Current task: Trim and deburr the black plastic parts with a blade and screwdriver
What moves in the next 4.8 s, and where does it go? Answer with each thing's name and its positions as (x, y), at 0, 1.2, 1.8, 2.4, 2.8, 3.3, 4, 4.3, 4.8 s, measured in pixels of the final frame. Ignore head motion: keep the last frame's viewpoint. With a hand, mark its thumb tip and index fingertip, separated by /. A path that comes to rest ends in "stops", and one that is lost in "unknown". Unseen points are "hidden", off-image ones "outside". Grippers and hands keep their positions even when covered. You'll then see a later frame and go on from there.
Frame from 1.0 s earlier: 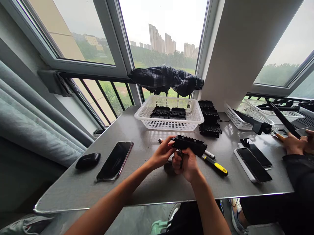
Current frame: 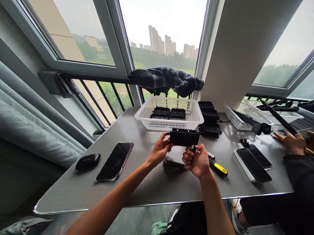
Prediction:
black plastic part: (184, 138) (183, 144) (170, 132) (175, 136) (178, 139) (183, 147) (189, 138) (181, 141) (178, 140)
green-handled blade tool: (192, 154) (203, 147) (185, 153) (186, 158) stops
left hand: (175, 144)/(172, 136) (178, 144)/(175, 139) (165, 136)/(161, 135) (169, 140)/(165, 138) (170, 143)/(170, 142) (167, 151)/(172, 154) (177, 139)/(175, 128) (177, 142)/(173, 134) (174, 140)/(169, 135)
right hand: (195, 147)/(195, 155) (191, 143)/(197, 150) (186, 155)/(182, 153) (189, 148)/(188, 150) (197, 145)/(196, 148) (196, 143)/(196, 142) (201, 137)/(200, 135) (205, 151)/(205, 148) (207, 161)/(207, 161)

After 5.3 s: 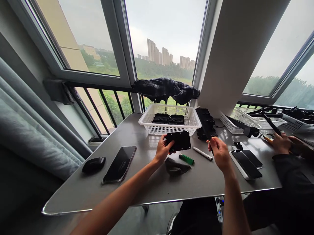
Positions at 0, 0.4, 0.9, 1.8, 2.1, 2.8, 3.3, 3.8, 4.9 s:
black plastic part: (178, 141) (179, 143) (180, 145) (180, 145) (180, 145) (180, 145) (181, 145) (181, 146) (183, 151)
flat file with yellow and black handle: (212, 147) (191, 144) (191, 147) (192, 147) (193, 145) (191, 148) (192, 147) (188, 149) (198, 141)
left hand: (175, 141)/(170, 138) (176, 142)/(171, 138) (178, 144)/(173, 140) (178, 144)/(171, 140) (178, 145)/(171, 140) (178, 145)/(171, 140) (178, 145)/(172, 140) (179, 145)/(172, 141) (182, 147)/(177, 143)
right hand: (210, 139)/(206, 145) (192, 145)/(194, 152) (192, 147)/(198, 155) (192, 146)/(197, 154) (195, 145)/(199, 154) (191, 147)/(196, 155) (192, 147)/(197, 155) (189, 148)/(195, 155) (191, 147)/(194, 154)

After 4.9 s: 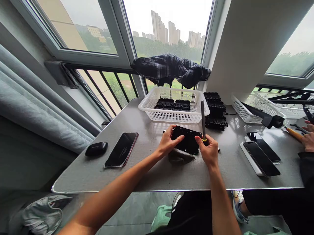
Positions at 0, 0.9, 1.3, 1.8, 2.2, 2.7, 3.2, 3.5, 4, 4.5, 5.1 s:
black plastic part: (186, 140) (183, 132) (186, 142) (181, 138) (181, 136) stops
flat file with yellow and black handle: (204, 131) (200, 132) (207, 132) (190, 141) (193, 140) (194, 139) (203, 136) (202, 136) (190, 142) (193, 140) (192, 140)
left hand: (185, 137)/(179, 131) (173, 125)/(176, 126) (187, 140)/(186, 134) (184, 136)/(176, 131) (182, 135)/(174, 130) stops
right hand: (196, 137)/(199, 145) (191, 139)/(193, 140) (199, 135)/(199, 139) (191, 140)/(189, 153) (195, 138)/(195, 153) (197, 139)/(196, 152) (204, 137)/(199, 142) (204, 137)/(200, 143) (189, 140)/(188, 154) (194, 139)/(195, 152) (194, 139)/(195, 154)

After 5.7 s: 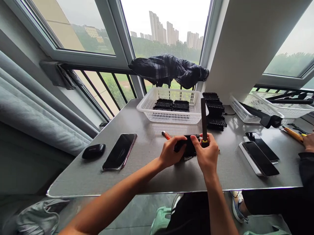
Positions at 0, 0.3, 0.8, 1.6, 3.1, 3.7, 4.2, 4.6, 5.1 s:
black plastic part: (187, 146) (186, 146) (181, 136) (185, 139) (184, 138) (183, 137) (188, 143) (183, 143) (182, 132)
flat file with yellow and black handle: (205, 134) (203, 134) (199, 137) (196, 142) (196, 142) (202, 139) (209, 135) (208, 137) (209, 140)
left hand: (184, 145)/(185, 140) (185, 144)/(183, 141) (179, 133)/(167, 132) (183, 137)/(180, 132) (182, 136)/(178, 131) (182, 135)/(178, 130) (186, 141)/(180, 136) (186, 139)/(177, 130) (173, 128)/(171, 127)
right hand: (192, 136)/(198, 137) (194, 136)/(198, 138) (192, 141)/(193, 143) (194, 142)/(201, 152) (195, 139)/(204, 150) (201, 136)/(207, 149) (195, 137)/(204, 138) (194, 140)/(197, 144) (194, 141)/(198, 138)

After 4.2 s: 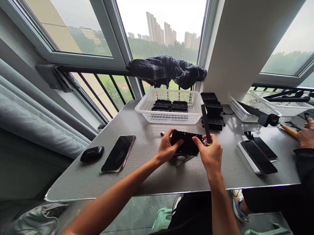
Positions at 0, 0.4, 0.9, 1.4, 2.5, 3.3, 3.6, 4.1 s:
black plastic part: (186, 143) (182, 144) (181, 133) (185, 145) (179, 141) (179, 139) (184, 137) (190, 136)
flat file with yellow and black handle: (208, 134) (206, 137) (207, 140) (203, 139) (188, 143) (199, 146) (205, 145) (209, 142)
left hand: (185, 141)/(179, 136) (185, 139)/(175, 131) (172, 129)/(170, 128) (186, 140)/(183, 136) (179, 137)/(174, 135) (178, 138)/(174, 137) (180, 140)/(180, 131) (181, 134)/(182, 132)
right hand: (194, 137)/(203, 138) (192, 140)/(196, 144) (193, 142)/(197, 139) (196, 138)/(195, 141) (187, 142)/(190, 157) (194, 138)/(189, 141) (195, 140)/(197, 134) (197, 137)/(200, 143)

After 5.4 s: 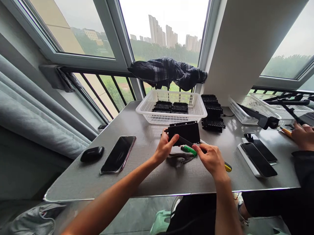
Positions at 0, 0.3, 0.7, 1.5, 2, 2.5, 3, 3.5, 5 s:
black plastic part: (184, 133) (185, 134) (181, 133) (181, 135) (184, 138) (190, 141) (189, 133) (184, 136) (178, 144)
flat file with yellow and black handle: (198, 149) (197, 148) (211, 149) (214, 150) (216, 145) (209, 143) (200, 149) (199, 151) (211, 154)
left hand: (179, 135)/(174, 132) (178, 134)/(174, 133) (176, 130)/(173, 128) (176, 131)/(173, 128) (178, 133)/(175, 131) (182, 139)/(180, 136) (187, 148)/(184, 144) (188, 149)/(176, 131) (178, 143)/(166, 138)
right hand: (194, 146)/(199, 157) (192, 146)/(196, 157) (205, 145)/(210, 156) (206, 146)/(212, 158) (207, 141)/(213, 153) (198, 140)/(205, 148) (192, 143)/(188, 138) (191, 149)/(186, 143) (205, 151)/(212, 159)

